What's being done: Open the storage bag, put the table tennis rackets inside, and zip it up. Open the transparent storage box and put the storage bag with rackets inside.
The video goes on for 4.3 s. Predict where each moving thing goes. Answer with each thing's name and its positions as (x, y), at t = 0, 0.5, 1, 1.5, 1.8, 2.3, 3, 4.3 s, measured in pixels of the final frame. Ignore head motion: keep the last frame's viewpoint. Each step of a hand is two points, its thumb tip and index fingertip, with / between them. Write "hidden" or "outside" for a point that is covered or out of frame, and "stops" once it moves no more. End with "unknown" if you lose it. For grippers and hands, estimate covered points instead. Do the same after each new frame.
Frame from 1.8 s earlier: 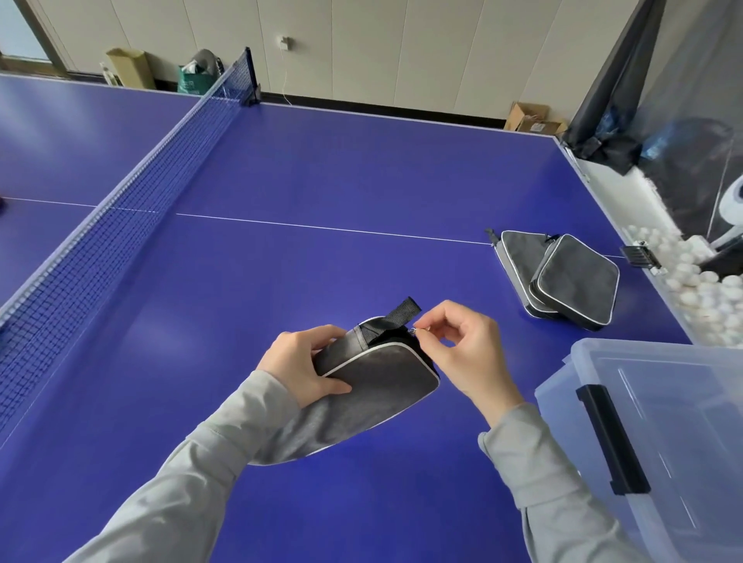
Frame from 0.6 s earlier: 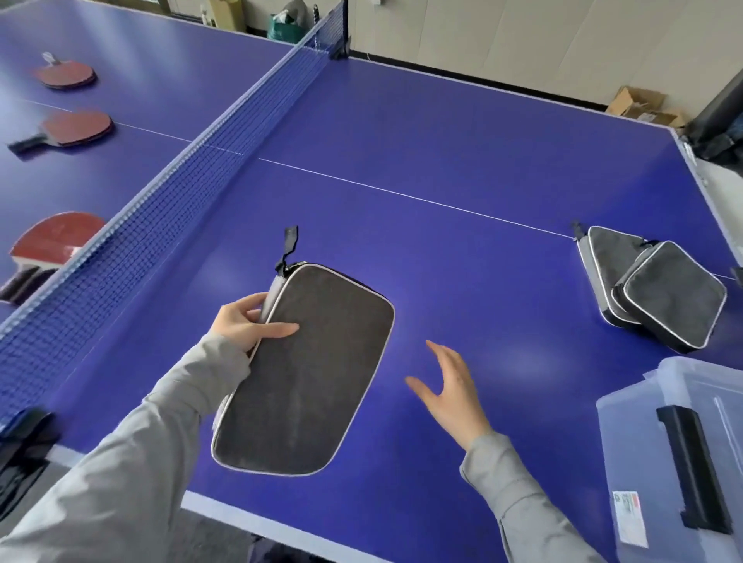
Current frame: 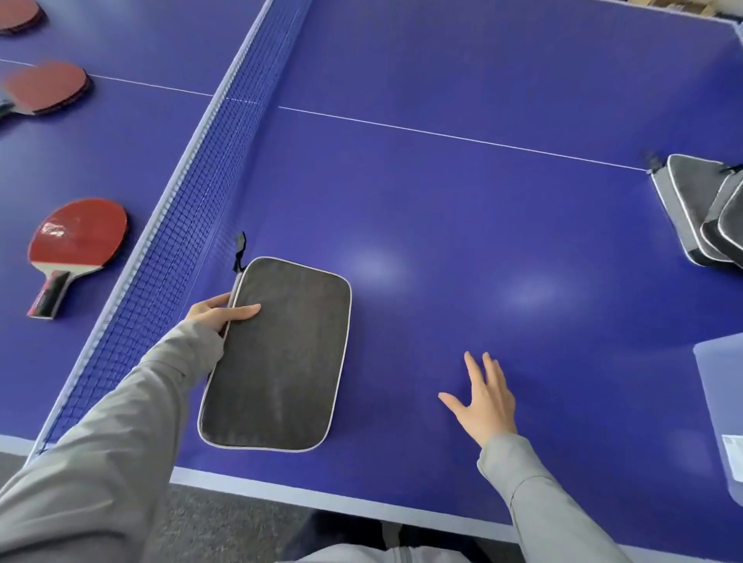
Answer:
gray zippered racket bag: (279, 354) (262, 348) (276, 317) stops
left hand: (258, 311)/(251, 298) (248, 303)/(237, 300) (289, 325)/(251, 284) (487, 368)/(471, 307) (664, 459)/(646, 385) outside outside outside
right hand: (442, 388)/(470, 350) (440, 394)/(468, 352) (443, 393)/(474, 352) (557, 397)/(599, 364) outside outside outside outside

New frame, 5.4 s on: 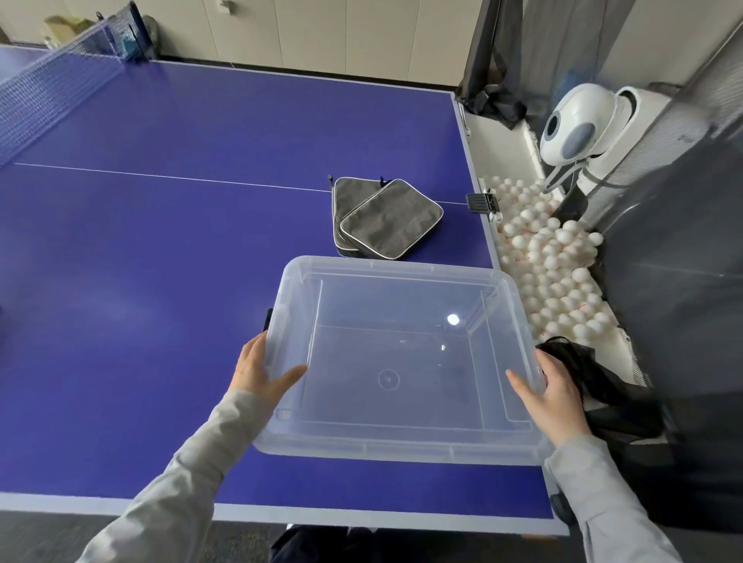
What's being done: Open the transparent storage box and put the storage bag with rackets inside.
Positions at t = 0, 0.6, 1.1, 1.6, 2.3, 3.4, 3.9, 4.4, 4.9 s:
transparent storage box lid: (401, 358) (366, 272) (231, 198) (209, 202) (226, 224) stops
left hand: (304, 366)/(275, 333) (258, 291)/(233, 255) (138, 212)/(118, 200) (140, 213)/(130, 208) (168, 232)/(157, 224) (55, 340)/(37, 310) outside outside outside
right hand: (508, 374)/(522, 352) (475, 289)/(497, 268) (323, 214)/(350, 205) (273, 221)/(305, 212) (281, 244)/(305, 236) (163, 329)/(194, 300) outside/(34, 321) outside outside

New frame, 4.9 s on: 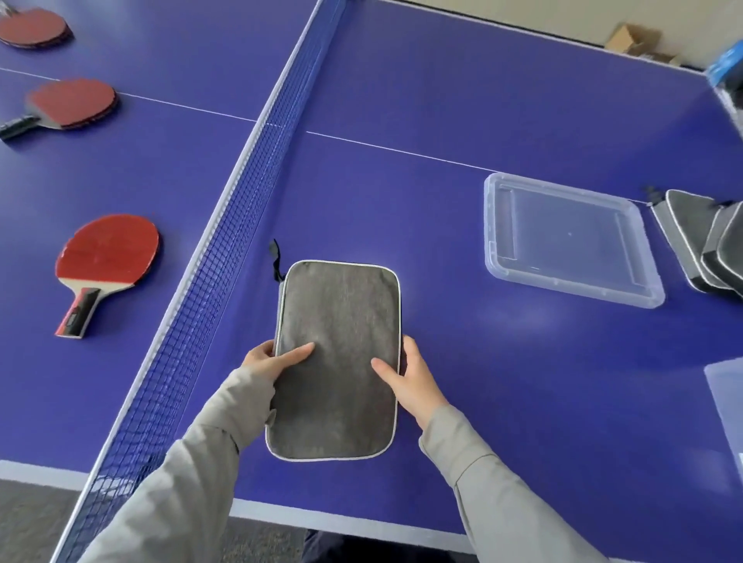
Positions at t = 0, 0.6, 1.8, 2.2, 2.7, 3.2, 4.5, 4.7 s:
gray zippered racket bag: (337, 360) (513, 327) outside outside outside outside outside outside
left hand: (315, 348)/(303, 351) (506, 353)/(487, 339) outside outside outside outside outside outside
right hand: (372, 358)/(385, 339) (622, 410)/(614, 390) outside outside outside outside outside outside

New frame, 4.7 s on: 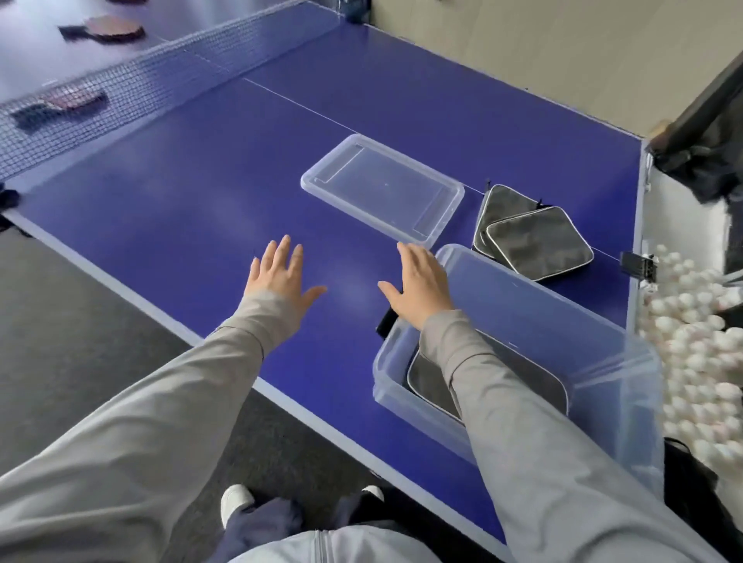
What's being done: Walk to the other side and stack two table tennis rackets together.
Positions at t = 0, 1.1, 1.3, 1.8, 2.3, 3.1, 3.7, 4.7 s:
left hand: (321, 281)/(295, 239) outside outside outside outside outside outside outside
right hand: (382, 279)/(402, 241) (62, 389)/(77, 367) (20, 368)/(36, 351) outside outside outside outside (26, 105)/(48, 115)

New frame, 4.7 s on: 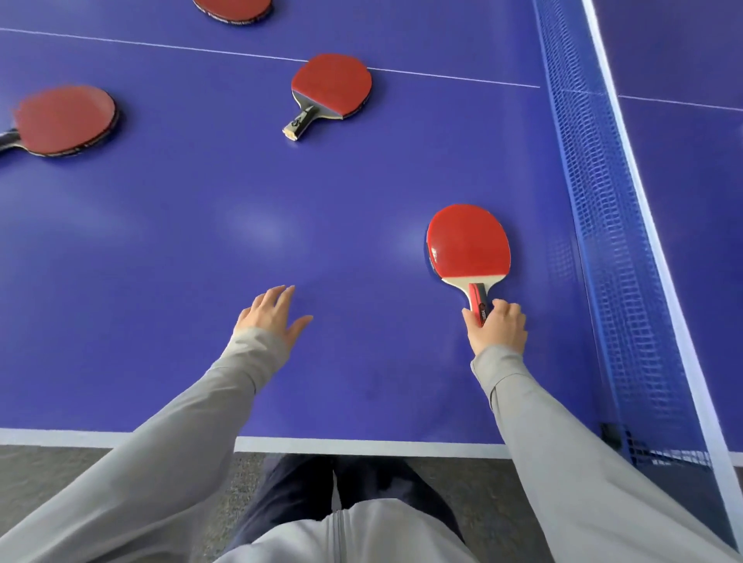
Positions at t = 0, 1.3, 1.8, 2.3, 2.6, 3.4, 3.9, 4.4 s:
red racket with red-and-black handle: (469, 252) (475, 221) (449, 255) (373, 286) (328, 275) (307, 278) (305, 276) (415, 357)
red racket with gray-and-black handle: (329, 91) (332, 75) (313, 222) (295, 279) (276, 283) (289, 281) (290, 280) (406, 361)
left hand: (307, 312)/(288, 282) (329, 119)/(321, 119) (316, 291)/(305, 288) (316, 349)/(310, 342) (304, 361)/(309, 342) (298, 321)/(306, 343) (305, 334)/(290, 339) (378, 429)/(363, 425)
right hand: (466, 310)/(496, 306) (455, 269)/(469, 277) (434, 313)/(448, 318) (371, 347)/(386, 350) (322, 332)/(337, 335) (300, 342)/(319, 336) (379, 400)/(403, 372) (437, 540)/(470, 527)

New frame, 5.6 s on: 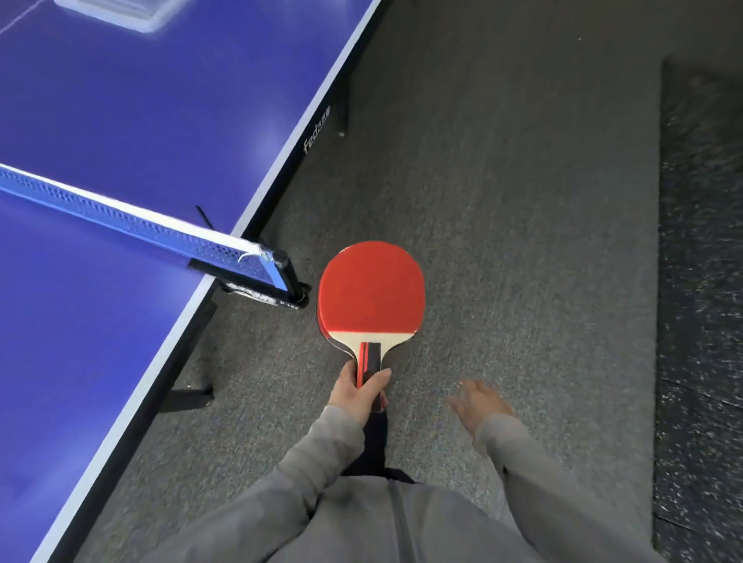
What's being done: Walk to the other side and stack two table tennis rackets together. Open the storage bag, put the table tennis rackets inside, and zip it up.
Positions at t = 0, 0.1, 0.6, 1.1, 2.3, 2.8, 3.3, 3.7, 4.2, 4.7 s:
red racket with red-and-black handle: (371, 301) (368, 267) (323, 171) (255, 140) (119, 167) (121, 170) (126, 168) (126, 168) hidden hidden
red racket with gray-and-black handle: (367, 305) (364, 273) (322, 179) (256, 149) (125, 176) (128, 178) (133, 175) (133, 175) hidden hidden
left hand: (384, 373)/(375, 374) (386, 335)/(375, 339) (363, 217)/(353, 228) (308, 166)/(309, 169) (176, 182)/(170, 194) (179, 179)/(175, 202) (211, 109)/(186, 140) (264, 54)/(222, 43) outside outside
right hand: (449, 396)/(462, 380) (449, 368)/(461, 357) (422, 242)/(425, 228) (381, 149)/(375, 139) (239, 117)/(223, 99) (241, 119)/(222, 98) (255, 93)/(239, 71) (295, 32)/(286, 6) outside outside

